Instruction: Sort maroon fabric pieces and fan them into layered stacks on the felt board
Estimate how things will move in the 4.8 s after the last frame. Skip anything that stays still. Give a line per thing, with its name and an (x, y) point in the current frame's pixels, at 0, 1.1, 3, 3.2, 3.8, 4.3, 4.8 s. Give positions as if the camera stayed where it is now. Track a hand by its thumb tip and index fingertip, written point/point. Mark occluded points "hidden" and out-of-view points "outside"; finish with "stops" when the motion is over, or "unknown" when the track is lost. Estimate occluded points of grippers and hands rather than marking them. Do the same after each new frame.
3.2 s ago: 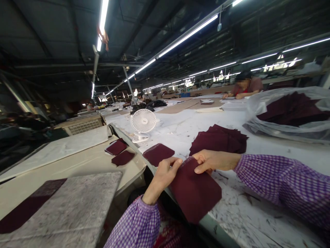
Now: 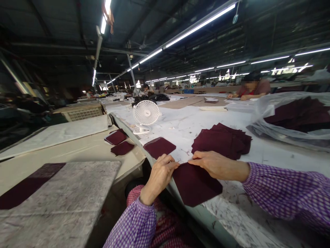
maroon fabric piece: (159, 147) (159, 145) (118, 150) (132, 156) (199, 187) (196, 184) (197, 185)
left hand: (177, 165)/(181, 167) (171, 157)/(168, 152) (113, 142)/(114, 141) unknown
right hand: (204, 164)/(189, 165) (191, 164)/(190, 163) (162, 147)/(160, 146) (165, 141)/(163, 142) (198, 168)/(183, 153) (202, 152)/(197, 153) (201, 157)/(199, 159)

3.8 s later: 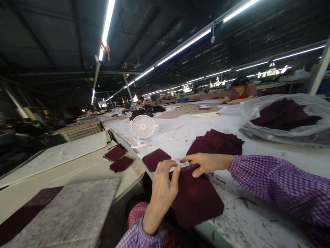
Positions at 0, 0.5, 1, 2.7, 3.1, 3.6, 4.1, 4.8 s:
maroon fabric piece: (196, 196) (195, 194) (195, 194) (193, 195) (194, 196) (196, 191) (209, 150) hidden
maroon fabric piece: (156, 159) (156, 159) (156, 159) (156, 159) (156, 159) (156, 159) (164, 162) (187, 191)
left hand: (179, 168)/(182, 169) (187, 170)/(192, 170) (187, 170)/(192, 170) (170, 179)/(172, 180) (165, 179)/(167, 182) (166, 167)/(164, 164) (167, 169)/(170, 172) (180, 171)/(179, 170)
right hand: (194, 177)/(179, 162) (196, 160)/(192, 162) (197, 165)/(195, 167) unknown

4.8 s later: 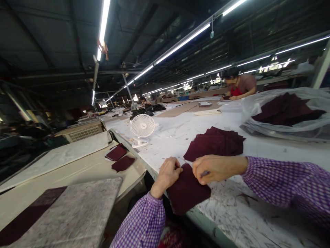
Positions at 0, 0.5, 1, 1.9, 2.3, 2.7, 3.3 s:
left hand: (181, 169)/(180, 169) (181, 170)/(183, 163) (180, 167)/(185, 166) (173, 170)/(178, 171) (172, 172)/(174, 174) (164, 175)/(166, 176) (162, 175)/(164, 179)
right hand: (200, 180)/(200, 183) (191, 162)/(189, 165) (191, 162)/(190, 164) unknown

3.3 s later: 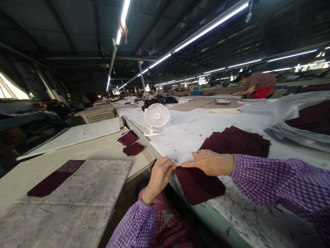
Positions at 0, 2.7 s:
left hand: (175, 166)/(176, 169) (109, 218)/(107, 201)
right hand: (199, 164)/(182, 165) (169, 142)/(168, 142)

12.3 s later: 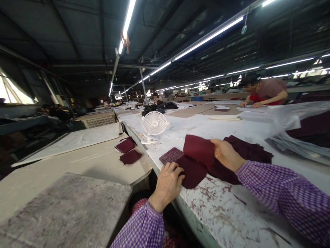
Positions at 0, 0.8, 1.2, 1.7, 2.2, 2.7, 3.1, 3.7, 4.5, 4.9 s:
maroon fabric piece: (200, 150) (195, 206) (210, 218) (212, 217) (211, 216) (212, 216) (212, 215) (212, 216) stops
left hand: (184, 175)/(186, 172) (188, 190)/(186, 176) (187, 187)/(188, 180) (203, 182)/(204, 178) (199, 182)/(205, 182) (199, 182)/(206, 183) (201, 182)/(206, 186) (192, 185)/(196, 187) (184, 188)/(187, 188) (178, 190)/(182, 188)
right hand: (209, 141)/(212, 143) (203, 180)/(189, 160) (216, 192)/(198, 177) (221, 190)/(203, 179) (214, 175)/(208, 179) (211, 178)/(210, 180) (216, 181)/(212, 182) (213, 183)/(202, 183) (214, 189)/(191, 187) (210, 188)/(186, 187)

